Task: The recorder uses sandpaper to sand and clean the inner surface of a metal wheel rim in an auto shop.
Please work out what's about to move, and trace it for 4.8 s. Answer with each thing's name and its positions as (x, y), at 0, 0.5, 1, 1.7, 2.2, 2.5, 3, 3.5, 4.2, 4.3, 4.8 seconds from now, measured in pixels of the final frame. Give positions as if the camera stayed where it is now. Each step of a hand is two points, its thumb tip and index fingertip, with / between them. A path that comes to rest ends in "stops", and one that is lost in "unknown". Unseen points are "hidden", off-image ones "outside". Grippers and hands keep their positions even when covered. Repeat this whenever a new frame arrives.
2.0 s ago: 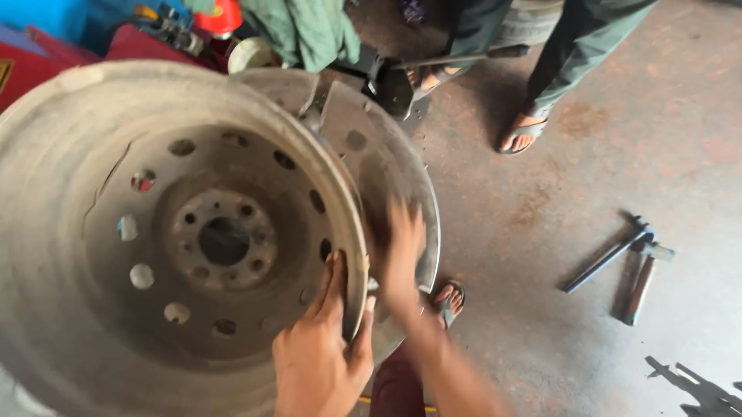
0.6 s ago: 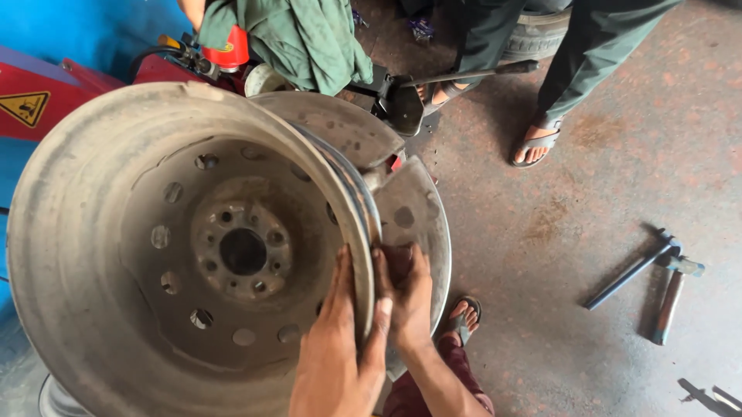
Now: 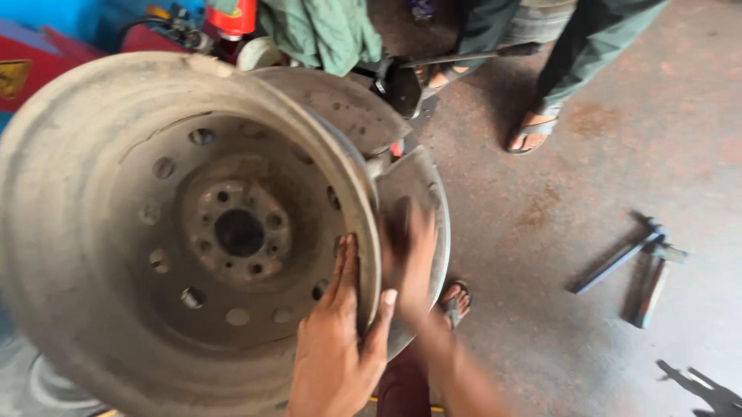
steel wheel rim: (223, 233) (233, 233) (226, 239) (233, 246) (233, 239) (240, 244) (234, 242) (225, 232) stops
dark brown sandpaper piece: (397, 229) (400, 228) (391, 201) (389, 200) (398, 209) (404, 267) (387, 256) (378, 201) (361, 162) (375, 166) (385, 199)
left hand: (388, 297)/(349, 243) (393, 300)/(353, 245) (389, 307)/(350, 252) (390, 294)/(346, 225) (379, 337)/(353, 255) (381, 330)/(353, 257) (385, 288)/(350, 229) (380, 290)/(339, 228) (380, 296)/(338, 228) (378, 295)/(337, 228) (372, 301)/(334, 229)
right hand: (375, 224)/(386, 221) (379, 212)/(398, 204) (367, 194)/(384, 183) (372, 200)/(383, 194) (374, 185)/(382, 181) (387, 255)/(393, 247) (380, 260)/(383, 238) (363, 196)/(371, 188) (355, 178)/(354, 165) (358, 183)/(357, 173) (361, 194)/(364, 182)

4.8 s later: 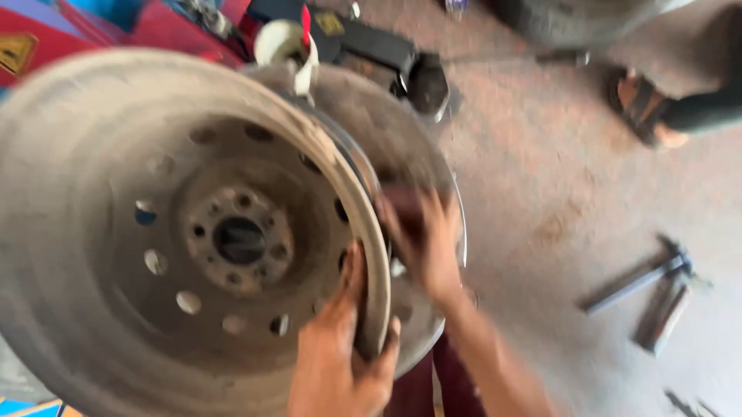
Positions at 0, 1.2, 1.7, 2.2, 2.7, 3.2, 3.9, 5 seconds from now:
steel wheel rim: (223, 240) (227, 242) (239, 258) (250, 259) (248, 261) (235, 257) (236, 260) (225, 253)
dark brown sandpaper piece: (403, 208) (408, 214) (421, 222) (431, 252) (424, 245) (411, 295) (416, 271) (403, 197)
left hand: (385, 325)/(347, 244) (332, 405)/(350, 333) (407, 347)/(347, 262) (396, 355)/(375, 285) (396, 349)/(372, 277) (394, 335)/(362, 265) (395, 335)/(364, 259) (384, 349)/(359, 263)
right hand: (378, 201)/(382, 189) (383, 200)/(385, 188) (398, 230)/(403, 220) (408, 243)/(408, 230) (405, 235)/(423, 219) (403, 266)/(416, 249) (397, 242)/(404, 231) (382, 203)/(383, 192)

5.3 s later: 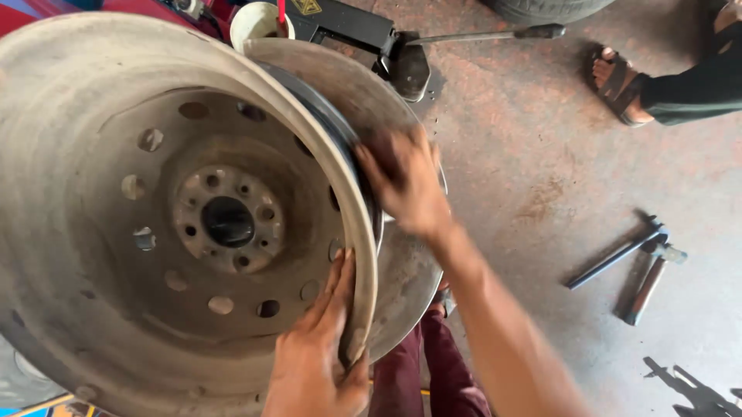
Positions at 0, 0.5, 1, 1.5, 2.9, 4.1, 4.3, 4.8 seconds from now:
steel wheel rim: (211, 221) (219, 211) (232, 217) (236, 214) (233, 225) (250, 210) (253, 203) (255, 204)
dark brown sandpaper piece: (384, 160) (407, 239) (404, 161) (420, 232) (529, 276) (440, 176) (421, 130) (405, 105)
left hand: (360, 358)/(348, 252) (337, 361)/(351, 290) (316, 377)/(340, 318) (309, 367)/(338, 324) (414, 349)/(360, 287) (417, 268)/(381, 213) (419, 283)/(382, 207) (424, 284)/(386, 211)
right hand: (366, 167)/(364, 159) (394, 217)/(390, 202) (392, 184)/(394, 186) (401, 203)/(401, 187) (525, 285)/(520, 270) (415, 161)/(419, 168) (399, 131)/(408, 136) (389, 117)/(402, 119)

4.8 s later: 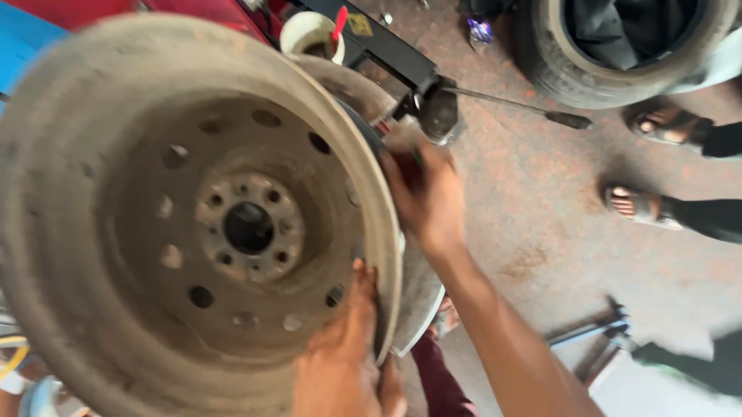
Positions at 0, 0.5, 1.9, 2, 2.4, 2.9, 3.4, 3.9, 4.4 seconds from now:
steel wheel rim: (231, 227) (226, 233) (214, 230) (218, 235) (227, 223) (236, 249) (258, 247) (250, 248) (242, 231)
dark brown sandpaper piece: (408, 168) (416, 235) (407, 226) (408, 209) (407, 163) (418, 285) (444, 246) (431, 246) (418, 187)
left hand: (375, 353)/(359, 270) (376, 353)/(359, 276) (371, 347)/(350, 277) (369, 356)/(350, 271) (366, 360)/(358, 292) (340, 391)/(345, 345) (322, 410)/(346, 365) (307, 413)/(334, 365) (299, 416)/(328, 356)
right hand: (390, 174)/(402, 179) (390, 196)/(400, 191) (385, 205)/(407, 196) (377, 188)/(396, 182) (387, 178)/(397, 182) (405, 247)/(416, 246) (419, 237)/(435, 228) (409, 237)/(423, 243) (395, 175)/(408, 177)

